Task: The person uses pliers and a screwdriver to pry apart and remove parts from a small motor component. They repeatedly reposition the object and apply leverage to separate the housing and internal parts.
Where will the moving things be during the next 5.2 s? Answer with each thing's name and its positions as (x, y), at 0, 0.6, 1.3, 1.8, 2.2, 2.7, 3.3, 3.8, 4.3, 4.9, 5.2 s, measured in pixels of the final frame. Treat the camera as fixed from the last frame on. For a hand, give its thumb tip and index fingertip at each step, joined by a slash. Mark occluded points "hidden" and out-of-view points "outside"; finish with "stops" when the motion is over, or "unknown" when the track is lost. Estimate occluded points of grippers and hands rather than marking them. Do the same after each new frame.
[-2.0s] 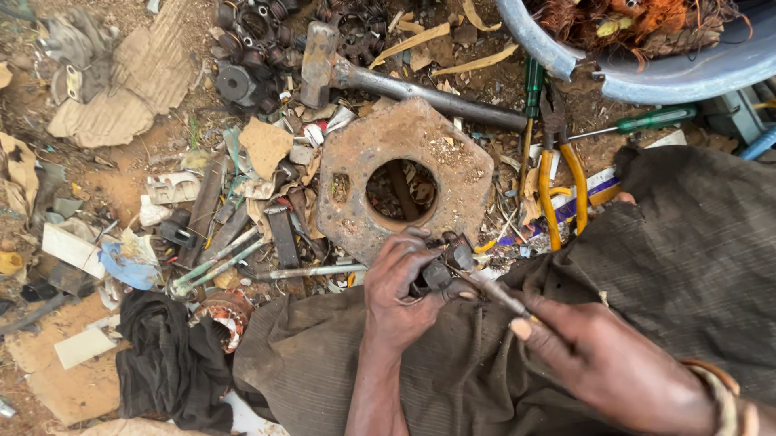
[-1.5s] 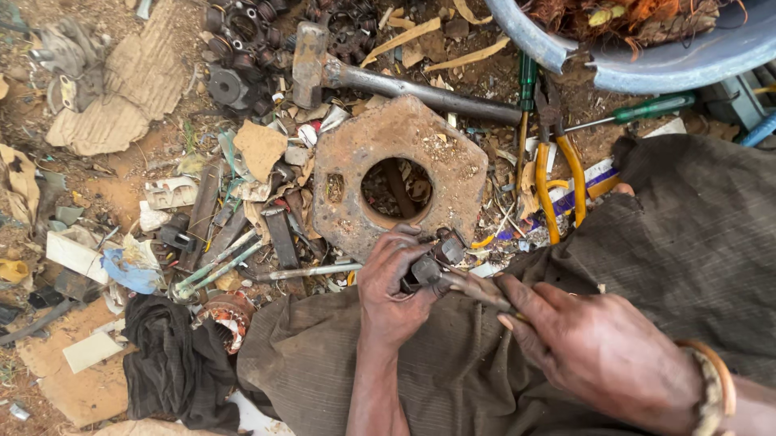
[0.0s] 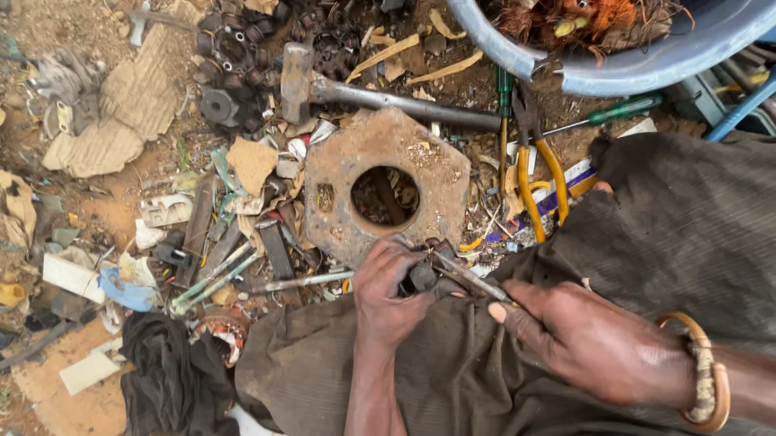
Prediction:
dark metal motor stator: (424, 269) (415, 271) (407, 274) (418, 265) (420, 267) (412, 267) (406, 270) (397, 279) (389, 276) (403, 258) (418, 255)
yellow-handled needle-nose pliers: (483, 287) (469, 283) (462, 297) (476, 283) (473, 285) (463, 283) (465, 284) (456, 289) (449, 298) (459, 266) (456, 249)
left hand: (444, 282)/(426, 253) (445, 287)/(416, 255) (442, 298)/(413, 258) (449, 280)/(417, 254) (431, 279)/(418, 260) (427, 274)/(412, 258) (425, 275)/(407, 257) (424, 286)/(400, 268) (415, 283)/(394, 269) (391, 232)/(394, 247) (403, 209)/(392, 233)
right hand: (489, 314)/(501, 306) (494, 311)/(499, 318) (486, 333)/(490, 317) (511, 321)/(531, 315) (524, 312)/(516, 287) (498, 308)/(494, 286) (473, 312)/(485, 297) (479, 316)/(486, 312) (453, 328)/(454, 313) (481, 290)/(494, 283) (461, 264)/(483, 264)

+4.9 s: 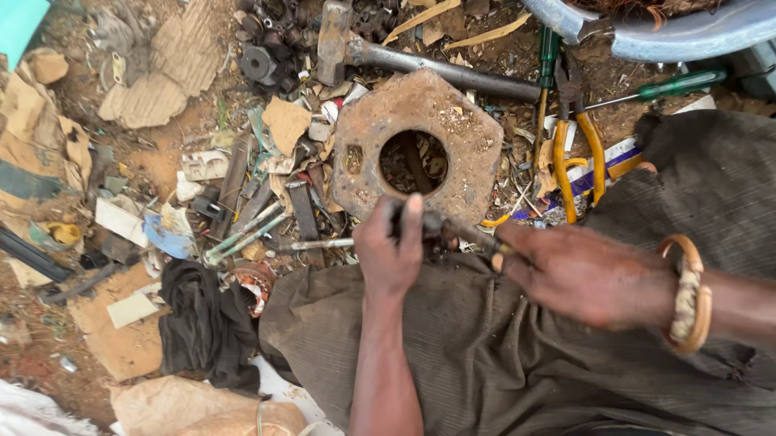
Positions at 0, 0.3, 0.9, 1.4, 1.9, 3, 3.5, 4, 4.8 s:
dark metal motor stator: (427, 230) (442, 227) (422, 224) (396, 204) (437, 147) (406, 157) (420, 152) (423, 151) (413, 191)
yellow-handled needle-nose pliers: (483, 241) (481, 224) (463, 197) (496, 199) (532, 162) (443, 144) (435, 141) (488, 162) (488, 237)
left hand: (417, 203)/(419, 218) (430, 179)/(417, 203) (404, 165)/(391, 187) (349, 204)/(377, 201) (422, 125)/(424, 134) (413, 160)/(382, 140) (422, 158)/(391, 139) (435, 156)/(404, 145) (442, 226)/(406, 190)
right hand: (503, 265)/(517, 262) (485, 238)/(508, 241) (468, 196)/(503, 217) (518, 229)/(534, 217) (535, 193)/(542, 188) (465, 169)/(483, 176) (484, 159)/(492, 141) (500, 194)/(510, 188) (511, 253)/(509, 263)

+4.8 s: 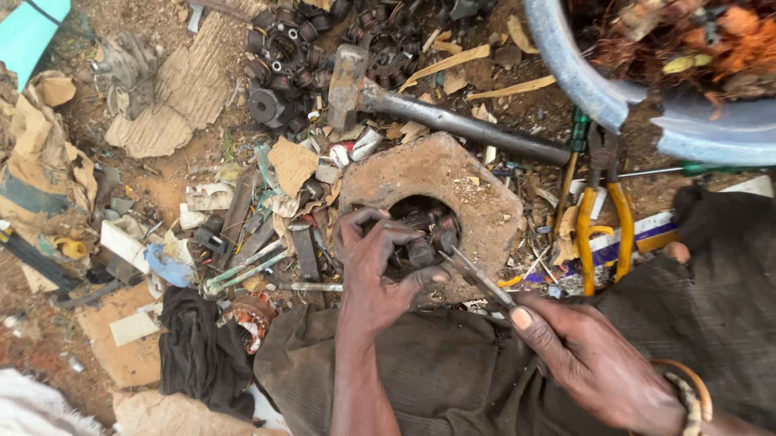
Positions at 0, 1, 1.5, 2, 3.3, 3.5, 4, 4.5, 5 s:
yellow-handled needle-nose pliers: (497, 293) (488, 294) (472, 291) (476, 288) (453, 267) (457, 263) (461, 248) (457, 242) (450, 236)
left hand: (448, 280)/(415, 236) (445, 267)/(413, 240) (436, 264)/(406, 241) (444, 266)/(404, 239) (427, 254)/(394, 231) (425, 254)/(393, 219) (428, 246)/(394, 228) (424, 240)/(393, 226) (428, 240)/(391, 220)
right hand: (520, 317)/(517, 322) (503, 303)/(496, 323) (493, 308)/(497, 301) (490, 294)/(480, 310) (464, 287)/(465, 279) (479, 287)/(492, 282) (477, 274)/(493, 277) (481, 266)/(504, 279) (490, 265)/(507, 272)

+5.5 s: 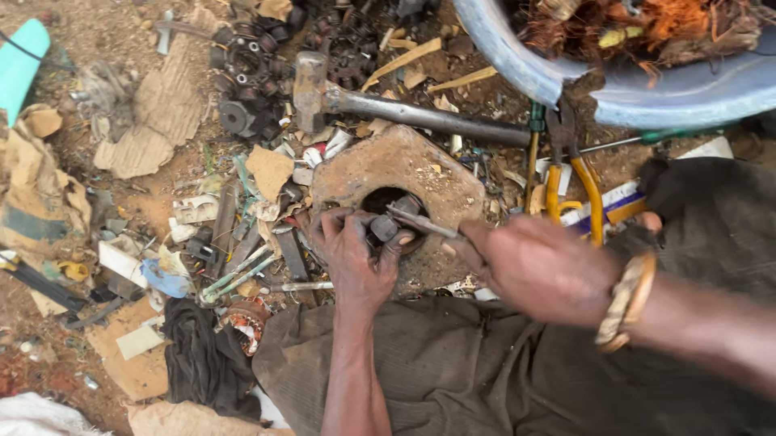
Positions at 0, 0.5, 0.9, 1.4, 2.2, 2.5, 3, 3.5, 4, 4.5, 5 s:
yellow-handled needle-nose pliers: (439, 229) (439, 228) (475, 225) (543, 175) (510, 216) (510, 216) (510, 216) (553, 135) (512, 206) (498, 254) (474, 253)
black cloth rag: (207, 360) (207, 360) (207, 360) (207, 360) (366, 296) (388, 245) (329, 267) (327, 205) (340, 215) (345, 224) (349, 237)
left hand: (410, 232)/(374, 216) (403, 229)/(371, 214) (405, 226)/(367, 202) (275, 265)/(202, 264) (332, 421)/(316, 390) (451, 359)/(450, 332) (289, 315)/(287, 297) (333, 221)/(323, 196) (398, 220)/(363, 201) (391, 238)/(372, 220) (384, 249)/(379, 235)
right hand: (454, 239)/(462, 227) (444, 250)/(464, 269) (482, 277)/(472, 220) (509, 199)/(526, 172) (416, 333)/(398, 302) (402, 285)/(400, 258) outside/(392, 370) (500, 184)/(509, 148) (498, 235)/(478, 187) (487, 288)/(462, 252) (503, 274)/(490, 252)

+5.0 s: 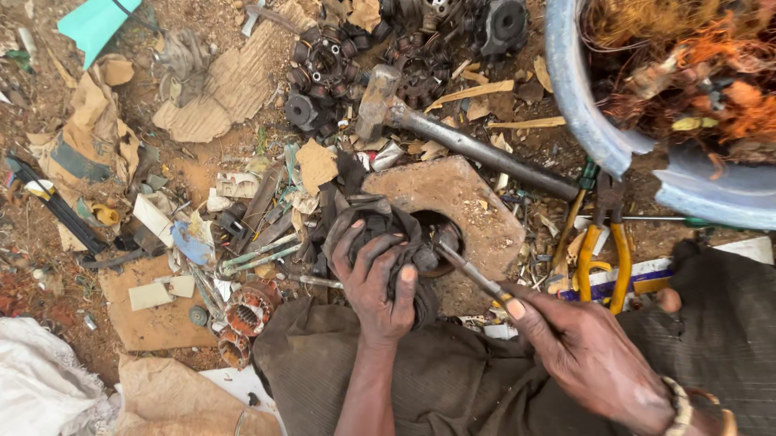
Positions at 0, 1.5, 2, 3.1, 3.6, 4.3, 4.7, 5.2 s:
yellow-handled needle-nose pliers: (492, 288) (481, 277) (473, 271) (473, 284) (478, 281) (471, 280) (481, 269) (469, 278)
black cloth rag: (370, 242) (366, 227) (357, 224) stops
left hand: (408, 265)/(404, 249) (406, 247)/(405, 245) (394, 249)/(394, 246) (391, 250)/(390, 244) (394, 247)/(395, 240) (390, 250)/(390, 247) stops
right hand: (517, 316)/(506, 291) (502, 302)/(509, 280) (483, 295)/(494, 296) (473, 307)/(481, 296) (482, 303)/(500, 289) (464, 303)/(470, 314) (486, 290)/(490, 323) (461, 295)/(467, 328)

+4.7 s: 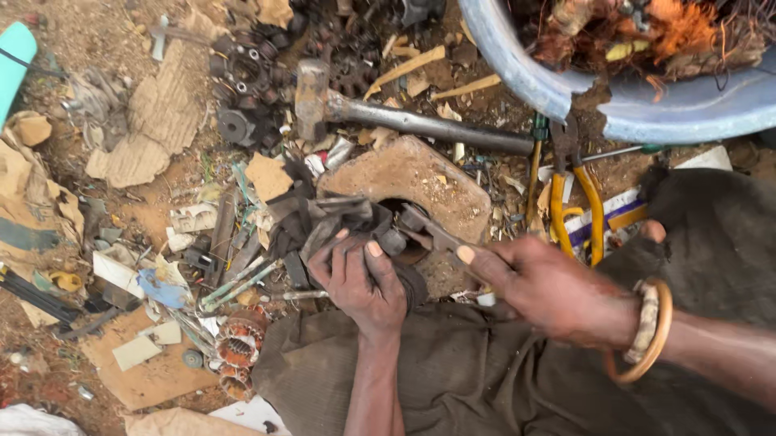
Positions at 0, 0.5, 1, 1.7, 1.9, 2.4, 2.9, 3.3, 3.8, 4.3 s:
dark metal motor stator: (399, 233) (393, 233) (382, 231) (382, 229) (383, 227) (386, 227) (391, 214) (392, 244) (423, 256) (432, 249)
yellow-handled needle-nose pliers: (453, 245) (447, 256) (456, 256) (450, 256) (450, 256) (431, 263) (542, 222) (522, 234) (522, 234) hidden
black cloth rag: (330, 230) (329, 227) (322, 230) (324, 231) (323, 228) (330, 231) (331, 225) (332, 237) (349, 222) (350, 213)
left hand: (371, 245)/(373, 242) (365, 244)/(368, 242) (356, 246)/(355, 243) (355, 240)/(355, 238) (356, 240)/(356, 237) (358, 242)/(358, 237) (401, 230)/(371, 213) (391, 267)/(369, 247) (424, 278)/(405, 241) (434, 275)/(418, 228)
right hand: (470, 263)/(482, 294) (447, 273)/(461, 304) (451, 279)/(450, 285) (445, 277)/(454, 288) (437, 273)/(445, 285) (426, 272)/(418, 300) (515, 210)/(544, 205) (508, 218)/(540, 177) (443, 281)/(425, 238) (450, 280)/(431, 245)

